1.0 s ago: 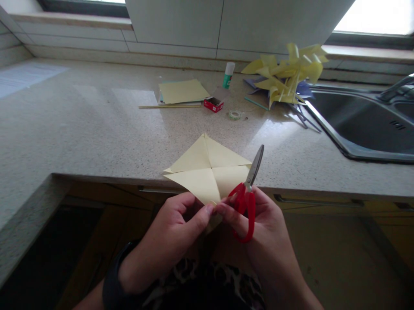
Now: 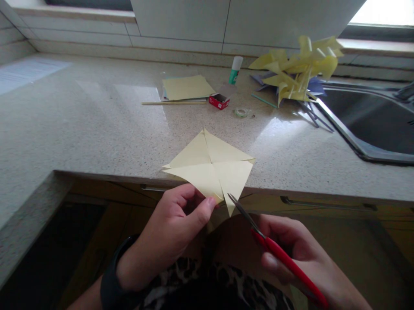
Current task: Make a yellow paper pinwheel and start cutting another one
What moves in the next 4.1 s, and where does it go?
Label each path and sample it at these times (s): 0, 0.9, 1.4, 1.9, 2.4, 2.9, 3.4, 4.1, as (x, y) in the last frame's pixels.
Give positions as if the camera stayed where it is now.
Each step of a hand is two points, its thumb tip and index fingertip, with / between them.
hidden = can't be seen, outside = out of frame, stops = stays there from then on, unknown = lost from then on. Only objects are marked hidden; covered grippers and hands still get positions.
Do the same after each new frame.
yellow paper square with diagonal cuts: (211, 164) (212, 165) (213, 165) (210, 164) (213, 167) (209, 166) (199, 164) (197, 164)
red-handled scissors: (268, 244) (263, 251) (263, 249) (262, 248) (265, 252) (256, 255) (246, 251) (245, 247)
left hand: (217, 197)/(214, 210) (219, 199)/(217, 213) (220, 201)/(219, 211) (221, 201)/(218, 212) (221, 205)/(220, 215) (220, 198)/(219, 214) (215, 193)/(215, 210) (215, 188)/(217, 205)
right hand: (256, 257)/(270, 259) (253, 265)/(275, 270) (255, 266)/(275, 272) (255, 268)/(275, 272) (257, 272)/(278, 275) (246, 269)/(260, 269) (231, 265)/(250, 272) (227, 259)/(252, 270)

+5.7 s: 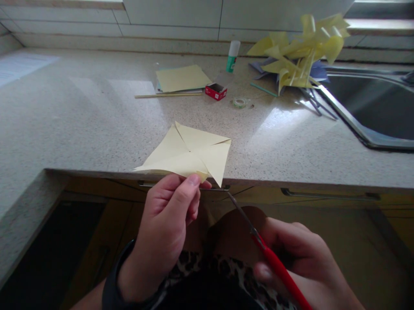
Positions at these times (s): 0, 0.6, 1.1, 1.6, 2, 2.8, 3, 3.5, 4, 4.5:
yellow paper square with diagonal cuts: (190, 152) (201, 155) (204, 160) (209, 160) (212, 163) (215, 165) (214, 164) (222, 158) (205, 131) (205, 127)
red-handled scissors: (263, 247) (271, 181) (262, 184) (257, 187) (265, 182) (311, 129) (311, 124) (312, 112) (330, 86) (330, 86)
left hand: (197, 174)/(206, 191) (218, 189)/(216, 203) (223, 198)/(217, 207) (206, 187)/(202, 215) (178, 179)/(181, 189) (179, 187)/(190, 197) (177, 193)/(178, 188) (186, 183)/(208, 172) (200, 158)/(204, 148) (197, 156)/(203, 156)
right hand: (249, 263)/(273, 271) (243, 188)/(250, 202) (225, 210)/(242, 199) (234, 202)/(247, 205) (243, 198)/(255, 200) (303, 138)/(304, 140) (304, 133)/(304, 137) (304, 122)/(302, 128) (304, 71)/(299, 81) (243, 46)/(237, 46)

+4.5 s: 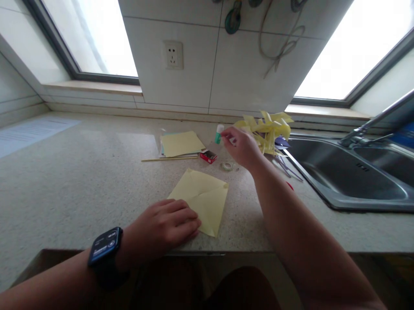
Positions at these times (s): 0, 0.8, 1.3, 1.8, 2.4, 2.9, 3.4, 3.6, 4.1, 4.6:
small red pin box: (208, 157) (211, 162) (212, 165) (212, 166) (213, 166) (214, 166) (209, 163) stops
small metal pin: hidden hidden hidden hidden hidden hidden hidden hidden (210, 150) (199, 160)
left hand: (193, 229)/(199, 225) (199, 229)/(200, 224) (198, 227)/(200, 224) (196, 226)/(200, 224) (196, 228)/(199, 225) (196, 227)/(200, 224) (197, 228)/(200, 225) (201, 233)/(198, 224) (200, 230)/(196, 225) (197, 226)/(195, 224)
right hand: (225, 137)/(221, 134) (215, 156)/(215, 159) (218, 162)/(213, 164) (216, 163)/(216, 167) (217, 162)/(217, 167) (219, 163)/(218, 167) (217, 159)/(218, 162) (217, 152)/(217, 155) (212, 145)/(214, 147) (208, 163)/(213, 159)

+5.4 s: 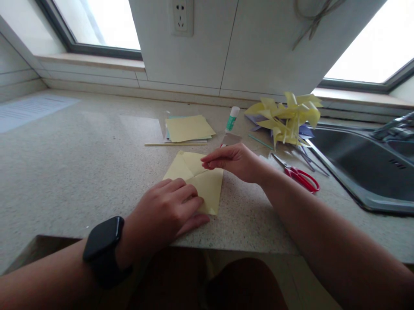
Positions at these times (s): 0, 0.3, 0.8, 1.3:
small metal pin: (202, 164) (201, 169) (197, 171) (198, 174)
right hand: (208, 167)/(201, 162) (206, 171)/(201, 169) (204, 172)/(197, 172) (206, 175)/(198, 177)

